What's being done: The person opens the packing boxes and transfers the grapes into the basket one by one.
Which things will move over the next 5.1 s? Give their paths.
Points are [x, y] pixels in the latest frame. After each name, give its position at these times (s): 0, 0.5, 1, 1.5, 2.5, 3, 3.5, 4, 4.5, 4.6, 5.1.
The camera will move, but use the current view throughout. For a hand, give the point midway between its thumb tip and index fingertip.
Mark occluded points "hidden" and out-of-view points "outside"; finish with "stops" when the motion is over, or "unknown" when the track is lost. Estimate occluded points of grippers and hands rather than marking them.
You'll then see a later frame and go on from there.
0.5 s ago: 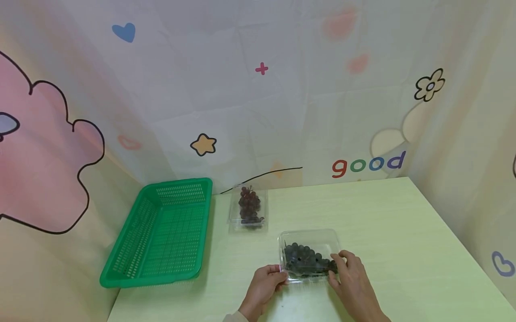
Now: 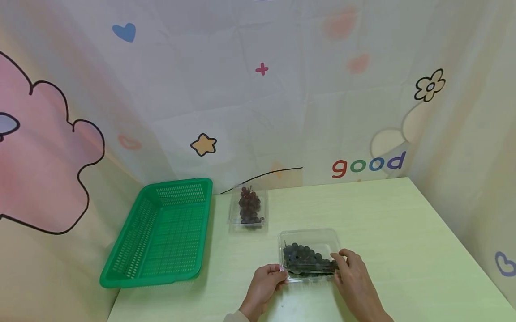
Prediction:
clear plastic clamshell box: [310, 255] [311, 255] [312, 255] [311, 253] [311, 248] [311, 246] [311, 242] [310, 239] [309, 240] stops
right hand: [332, 256] [335, 257] [337, 247] [338, 229] [337, 212] [335, 211] [334, 215] [332, 217] [332, 219] stops

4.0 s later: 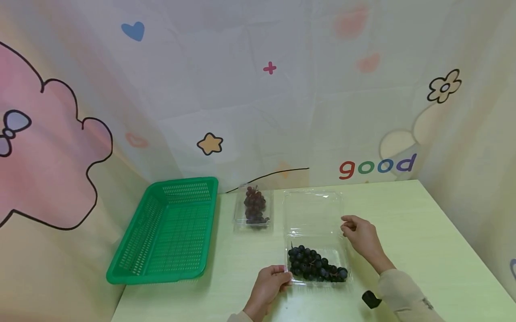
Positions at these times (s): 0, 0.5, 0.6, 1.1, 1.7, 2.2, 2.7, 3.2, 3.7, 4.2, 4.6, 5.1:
left hand: [292, 264] [292, 264] [292, 265] [292, 264] [292, 264] [292, 264] [292, 264] [292, 264] [292, 264] [292, 263] [291, 261] [287, 254]
right hand: [339, 219] [338, 221] [337, 222] [336, 224] [336, 223] [336, 223] [337, 226] [340, 233] [342, 242] [344, 251] stops

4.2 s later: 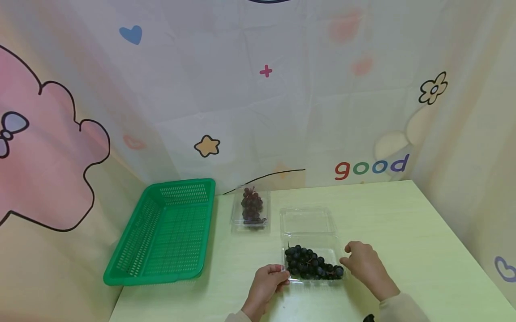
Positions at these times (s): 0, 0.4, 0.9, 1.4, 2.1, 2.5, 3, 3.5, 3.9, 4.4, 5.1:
left hand: [289, 263] [288, 261] [284, 254] [285, 238] [298, 233] [303, 236] [301, 237] [296, 238] [295, 241] [295, 244] [298, 244]

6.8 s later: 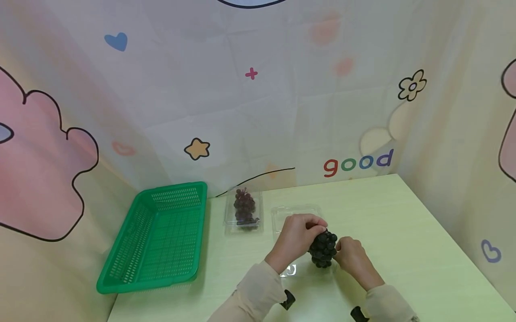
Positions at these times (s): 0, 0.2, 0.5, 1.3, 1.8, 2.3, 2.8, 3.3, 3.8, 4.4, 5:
bunch of black grapes: [322, 249] [324, 248] [322, 248] [313, 241] [309, 243] [303, 240] [294, 236] [282, 235] [269, 233] [254, 231] [230, 230]
left hand: [325, 223] [326, 222] [324, 221] [316, 216] [311, 216] [305, 214] [296, 210] [284, 208] [271, 207] [254, 205] [230, 203]

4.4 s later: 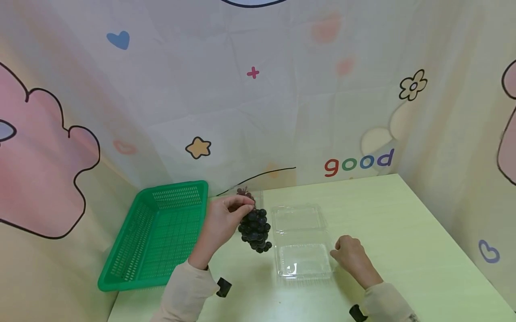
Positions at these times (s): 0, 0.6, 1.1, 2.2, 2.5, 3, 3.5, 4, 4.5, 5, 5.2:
bunch of black grapes: [256, 229] [232, 228] [208, 228] [171, 237] [158, 239] [140, 242] [125, 247] [123, 247] [128, 235] [139, 221] [142, 219]
left hand: [256, 203] [231, 201] [206, 202] [167, 207] [154, 210] [137, 214] [123, 220] [119, 220] [126, 209] [135, 197] [138, 195]

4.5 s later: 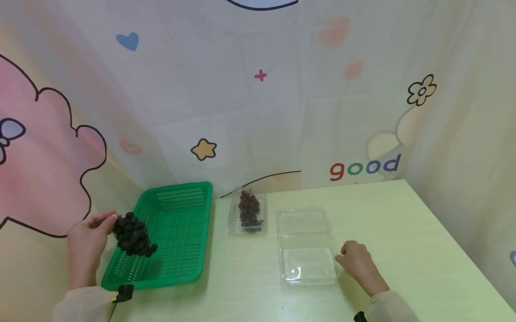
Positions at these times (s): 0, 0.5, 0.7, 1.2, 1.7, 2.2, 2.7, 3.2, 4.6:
bunch of black grapes: [133, 235] [143, 222] [146, 219] [152, 214] [156, 209] [159, 208] [160, 206] [161, 213] [157, 229]
left hand: [131, 209] [140, 197] [143, 195] [148, 189] [153, 186] [155, 187] [158, 188] [161, 194] [151, 219]

